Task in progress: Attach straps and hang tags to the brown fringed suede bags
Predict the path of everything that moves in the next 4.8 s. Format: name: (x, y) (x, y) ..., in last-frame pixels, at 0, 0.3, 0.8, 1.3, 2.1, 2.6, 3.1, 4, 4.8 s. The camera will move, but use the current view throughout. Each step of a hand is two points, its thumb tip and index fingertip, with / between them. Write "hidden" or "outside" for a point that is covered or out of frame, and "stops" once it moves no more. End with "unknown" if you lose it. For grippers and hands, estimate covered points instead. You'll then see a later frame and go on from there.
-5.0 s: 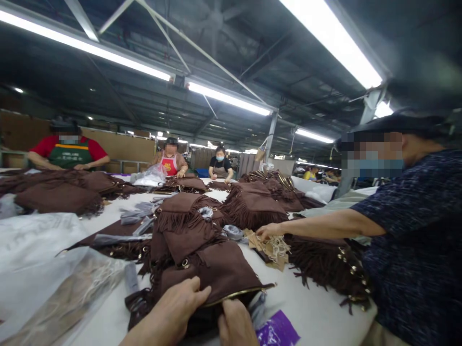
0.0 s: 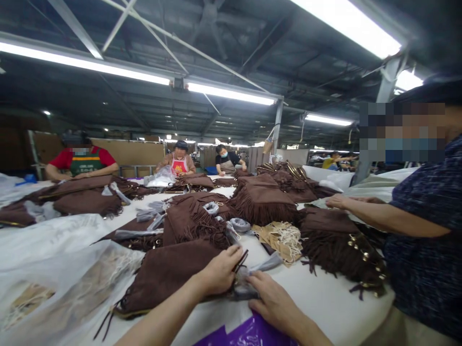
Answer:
brown fringed suede bag: (178, 274) (179, 274) (180, 276) (195, 263) (195, 267) stops
clear plastic bag of tags: (61, 288) (61, 288) (61, 288) (61, 288) (61, 288) (61, 288) (20, 344) (34, 328) (63, 298)
right hand: (257, 304)/(245, 288) (268, 298)/(250, 286) (264, 284)/(248, 270) (252, 265)/(245, 269) unknown

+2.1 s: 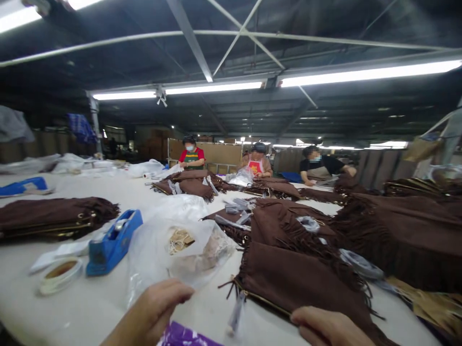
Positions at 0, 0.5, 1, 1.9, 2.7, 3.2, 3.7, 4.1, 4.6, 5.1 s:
brown fringed suede bag: (301, 284) (304, 288) (304, 288) (304, 288) (304, 288) (304, 288) (304, 288) (319, 290) (312, 284) (295, 279)
kraft paper hang tag: hidden hidden (186, 283) hidden hidden outside stops
clear plastic bag of tags: (182, 255) (182, 255) (179, 263) (184, 258) (201, 249) stops
left hand: (180, 304)/(195, 307) (138, 266)/(151, 260) (151, 297)/(167, 294) (158, 281)/(165, 280) (169, 317)/(181, 321) unknown

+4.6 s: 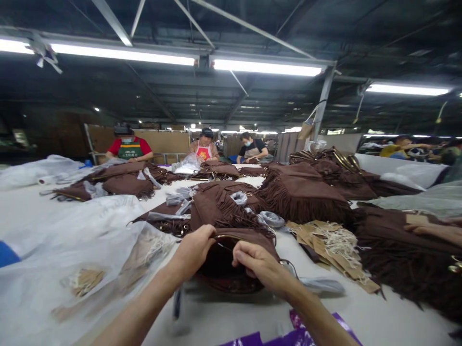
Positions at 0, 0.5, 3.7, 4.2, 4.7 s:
brown fringed suede bag: (230, 258) (221, 256) hidden hidden (232, 269)
coiled strap in gray wrap: (271, 219) (271, 219) (271, 219) (278, 214) (217, 238)
left hand: (213, 239)/(215, 244) (245, 265)/(252, 258) (270, 243)/(274, 250) (286, 207)/(282, 208) (215, 220)/(216, 226)
right hand: (234, 256)/(236, 268) (249, 255)/(249, 263) unknown

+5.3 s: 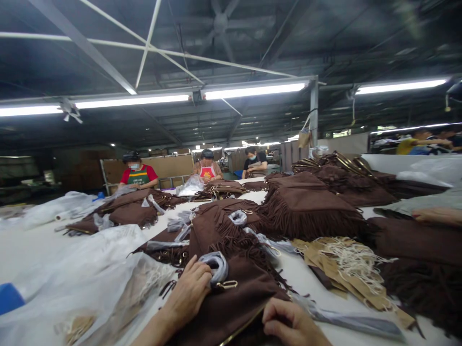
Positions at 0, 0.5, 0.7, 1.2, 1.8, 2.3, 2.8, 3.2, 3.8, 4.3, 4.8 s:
brown fringed suede bag: (227, 309) (233, 291) (228, 290) (232, 294) (235, 289) (231, 295) (230, 298) (232, 295) (225, 298) stops
coiled strap in gray wrap: (214, 267) (230, 260) (229, 259) (227, 261) (231, 266) (231, 268) (232, 266) (234, 271) (232, 270) (229, 272) (228, 273)
left hand: (202, 287)/(213, 286) (231, 277)/(235, 260) (230, 278)/(241, 260) (234, 280)/(244, 275) (242, 273)/(240, 287) (239, 279)/(247, 272) (231, 272)/(237, 281) (234, 269)/(230, 279) (255, 278)/(250, 283) (254, 279)/(249, 292) (251, 284)/(247, 296)
right hand: (267, 328)/(267, 330) (250, 282)/(257, 290) (250, 282)/(255, 289) (250, 282)/(252, 289) (247, 283)/(251, 288) (247, 282)/(250, 285) (253, 277)/(256, 276) (263, 270)/(259, 270) (262, 275)/(256, 279) (259, 278)/(256, 282) (255, 279)/(253, 288)

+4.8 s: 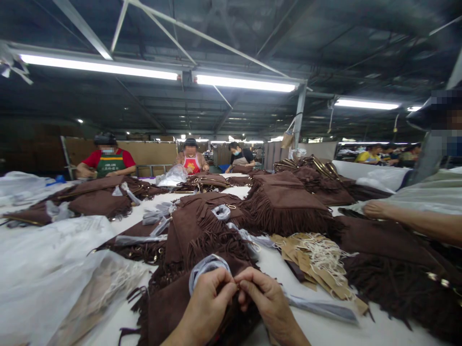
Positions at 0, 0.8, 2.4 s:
coiled strap in gray wrap: (209, 275) (210, 277) (284, 317)
left hand: (233, 285)/(228, 298) (230, 287)/(228, 301) (199, 326)/(209, 327)
right hand: (238, 280)/(235, 288) (239, 284)/(235, 299) (298, 329)/(286, 300)

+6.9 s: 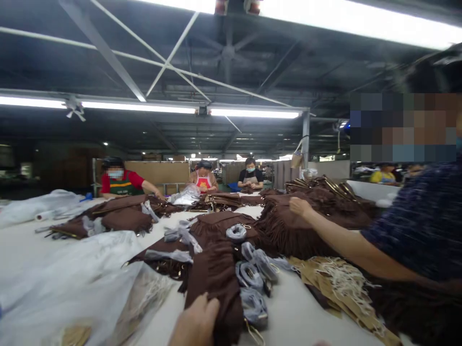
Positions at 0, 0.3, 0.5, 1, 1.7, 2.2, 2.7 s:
brown fringed suede bag: (215, 288) (241, 313) (264, 304) (251, 311) (256, 303) (249, 296) hidden
left hand: (202, 322)/(218, 311) outside (202, 303)/(220, 287) (189, 317)/(208, 300) (200, 307)/(202, 315) (127, 324)/outside unknown

